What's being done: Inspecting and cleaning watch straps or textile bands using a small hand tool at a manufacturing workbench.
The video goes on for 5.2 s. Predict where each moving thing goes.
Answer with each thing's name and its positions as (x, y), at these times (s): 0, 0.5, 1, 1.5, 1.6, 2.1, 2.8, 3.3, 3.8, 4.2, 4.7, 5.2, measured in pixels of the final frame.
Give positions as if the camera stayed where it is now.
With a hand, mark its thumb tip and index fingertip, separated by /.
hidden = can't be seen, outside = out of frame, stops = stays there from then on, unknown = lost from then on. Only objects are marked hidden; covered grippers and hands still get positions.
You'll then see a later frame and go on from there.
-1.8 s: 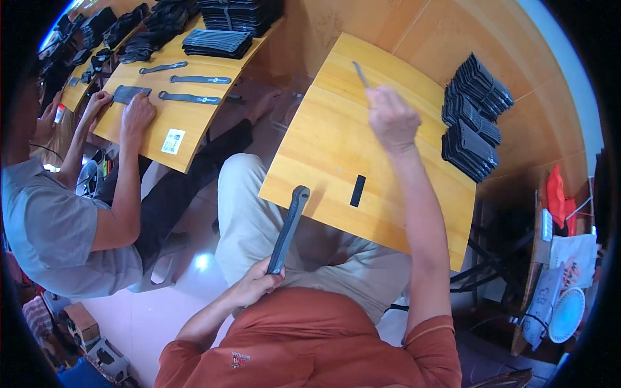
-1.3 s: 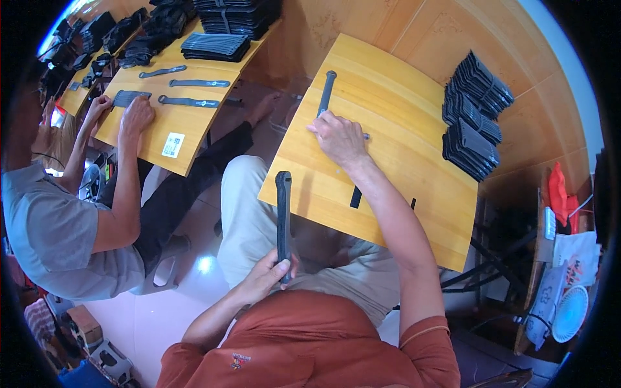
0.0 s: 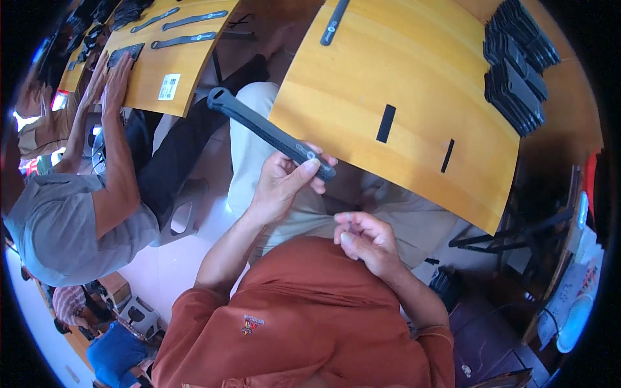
stack of gray straps: (272, 135) (284, 146) (286, 147) (274, 158) (272, 167) (275, 166) (283, 161) (313, 160) (326, 161) (287, 185) (278, 176) (288, 172)
gray strap: hidden hidden hidden hidden hidden hidden hidden hidden hidden (538, 151) (400, 30) (366, 25)
small metal pick tool: (351, 228) (352, 195) (356, 194) (352, 183) (352, 182) (352, 182) hidden hidden hidden (521, 143) (388, 61) (349, 59)
left hand: (312, 161)/(318, 148) (333, 185)/(336, 158) (337, 186)/(340, 159) (339, 182)/(334, 157) (339, 181)/(330, 158) (337, 182)/(329, 159) (346, 197)/(339, 174) (326, 231)/(334, 216) (322, 231)/(331, 218) (265, 238)/(271, 233) (273, 217)/(283, 217) (290, 212)/(301, 208)
right hand: (343, 235)/(334, 220) (354, 207)/(355, 189) (359, 202)/(361, 188) (356, 197)/(361, 181) (356, 195)/(362, 179) (355, 191)/(359, 175) (364, 202)/(353, 183) (356, 229)/(347, 219) (333, 232)/(337, 226) (544, 106)/(538, 102) (399, 55)/(395, 48) (352, 56)/(355, 54)

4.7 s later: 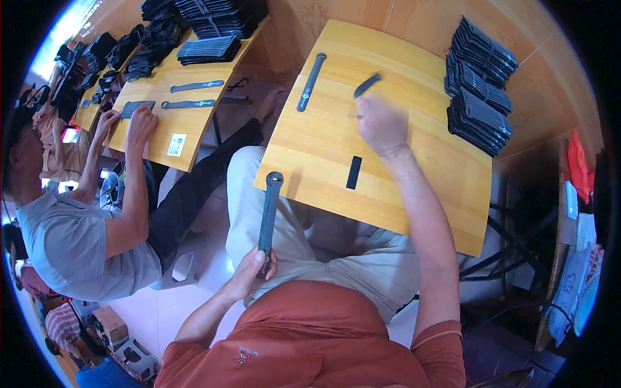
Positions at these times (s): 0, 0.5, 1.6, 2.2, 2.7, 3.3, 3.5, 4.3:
stack of gray straps: (269, 223) (277, 219) (259, 210) (255, 217) (252, 225) (258, 245) (257, 234) (272, 226)
gray strap: (366, 86) (338, 86) stops
small metal pick tool: (357, 116) (326, 118) (319, 238) (319, 241) (318, 238) (321, 234) (323, 240) hidden
left hand: (265, 257)/(274, 259) (279, 252)/(289, 250) (300, 234)/(296, 212) (301, 237)/(294, 216) (304, 238)/(294, 217) (310, 238)/(299, 221) (306, 242)/(298, 223) (311, 272)/(311, 254)
right hand: (366, 109)/(362, 103) (329, 116)/(331, 114) (323, 247)/(320, 233) (324, 250)/(322, 236) (325, 249)/(323, 236) (329, 242)/(329, 227) (333, 243)/(330, 232) (333, 271)/(324, 264)

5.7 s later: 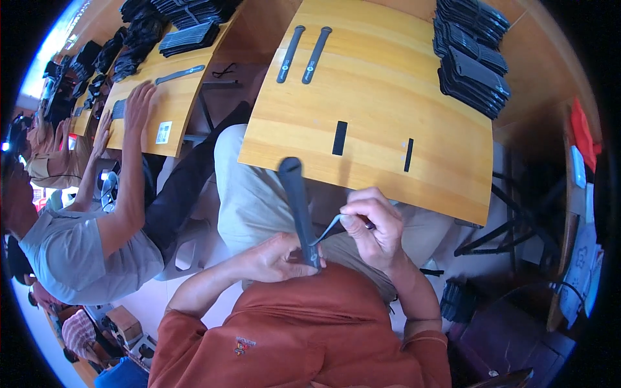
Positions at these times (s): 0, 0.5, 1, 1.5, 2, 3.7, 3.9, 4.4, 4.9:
stack of gray straps: (301, 211) (304, 207) (266, 194) (282, 188) (253, 166) (243, 183) (239, 193) (242, 205) (242, 189)
gray strap: (314, 243) (336, 202) (378, 42) (343, 55) stops
small metal pick tool: (368, 223) hidden hidden hidden (342, 113) (311, 197) (309, 198) stops
left hand: (314, 273)/(320, 260) (276, 250)/(282, 250) (266, 244)/(271, 237) (271, 219)/(290, 221) (275, 206)/(284, 191) (295, 197)/(288, 178) (295, 200)/(287, 182) (300, 204)/(292, 188) (296, 202)/(290, 185)
right hand: (343, 215)/(347, 210) (396, 166)/(380, 162) (388, 38)/(390, 33) (337, 82)/(339, 79) (337, 115)/(336, 106) (319, 206)/(315, 192) (317, 207)/(314, 193) (317, 208)/(311, 193) (317, 208)/(307, 190)

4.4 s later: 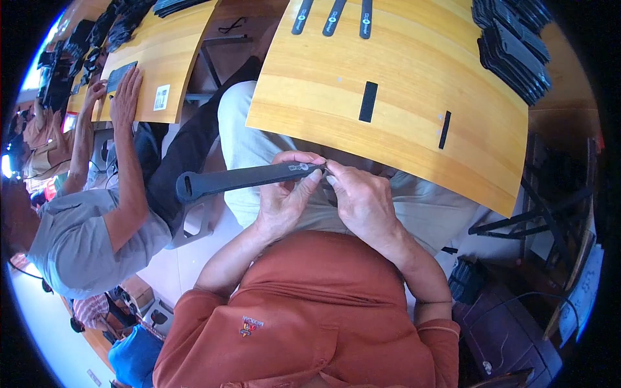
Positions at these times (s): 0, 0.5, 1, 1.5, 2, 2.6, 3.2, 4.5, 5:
stack of gray straps: (250, 178) (249, 160) (263, 172) (267, 167) (298, 171) (289, 175) (283, 163) (298, 152) (267, 133)
gray strap: hidden hidden hidden hidden (303, 212) outside (410, 15) (391, 7) (390, 19)
small metal pick tool: (327, 172) (325, 172) hidden hidden hidden hidden hidden hidden (396, 102)
left hand: (318, 176)/(308, 157) (313, 175)/(307, 154) (316, 208)/(314, 190) (308, 229)/(313, 208) (297, 237)/(305, 227) (268, 225)/(272, 224) (283, 209)/(292, 209) (304, 205)/(319, 186) (304, 177)/(313, 156)
right hand: (337, 181)/(330, 163) (337, 181)/(327, 161) (342, 207)/(326, 202) (313, 234)/(309, 222) (338, 197)/(345, 195) unknown

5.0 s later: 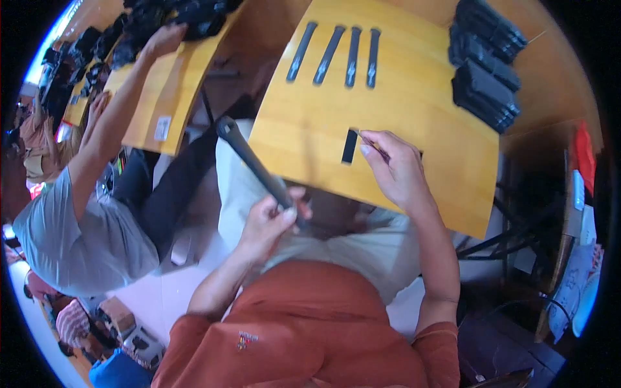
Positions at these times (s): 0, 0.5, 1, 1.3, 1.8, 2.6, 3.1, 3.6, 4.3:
stack of gray straps: (261, 172) (257, 187) (252, 193) (247, 197) (249, 198) (254, 196) (265, 199) (271, 197) (277, 202)
small metal pick tool: (374, 145) (324, 221) (319, 223) (318, 221) (314, 218) (311, 221) (325, 233) (338, 245) (360, 237)
left hand: (293, 211)/(300, 193) (301, 212)/(303, 196) (300, 215)/(298, 200) (301, 217)/(299, 204) (302, 216)/(301, 203) (306, 227)/(300, 206) (308, 250)/(311, 231) (310, 243)/(309, 223) (318, 258)/(319, 240)
right hand: (367, 148)/(366, 133) (331, 232)/(325, 216) (328, 233)/(321, 219) (325, 231)/(320, 221) (326, 227)/(321, 216) (326, 235)/(314, 221) (328, 250)/(315, 242) (315, 247)/(313, 229) (331, 234)/(334, 230)

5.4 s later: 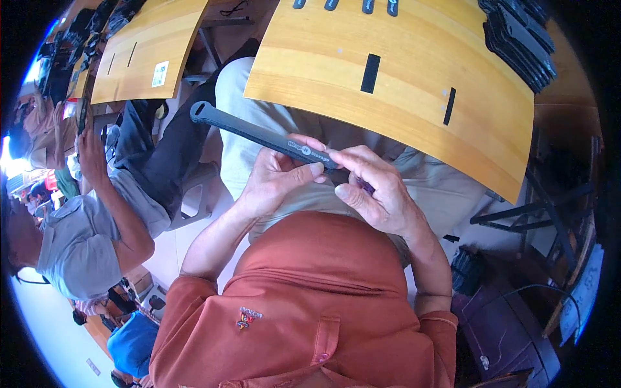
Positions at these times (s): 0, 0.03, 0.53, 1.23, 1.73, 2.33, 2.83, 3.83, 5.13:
stack of gray straps: (265, 138) (265, 138) (263, 137) (257, 157) (256, 158) (256, 157) (254, 157) (269, 170) (287, 209)
small metal pick tool: (363, 183) (361, 181) (339, 166) (333, 173) (331, 174) (330, 174) (329, 174) (331, 181) (330, 173)
left hand: (319, 168)/(322, 147) (319, 167)/(322, 146) (316, 161)/(317, 144) (324, 177)/(322, 162) (323, 180)/(321, 167) (321, 178)/(319, 166) (322, 179)/(319, 168) (329, 190)/(324, 182) (328, 180)/(323, 171)
right hand: (336, 187)/(331, 160) (337, 186)/(332, 158) (342, 176)/(340, 154) (337, 181)/(337, 169) (337, 182)/(335, 170) (334, 184)/(332, 169) (333, 184)/(330, 169) (350, 192)/(348, 187) (341, 178)/(332, 170)

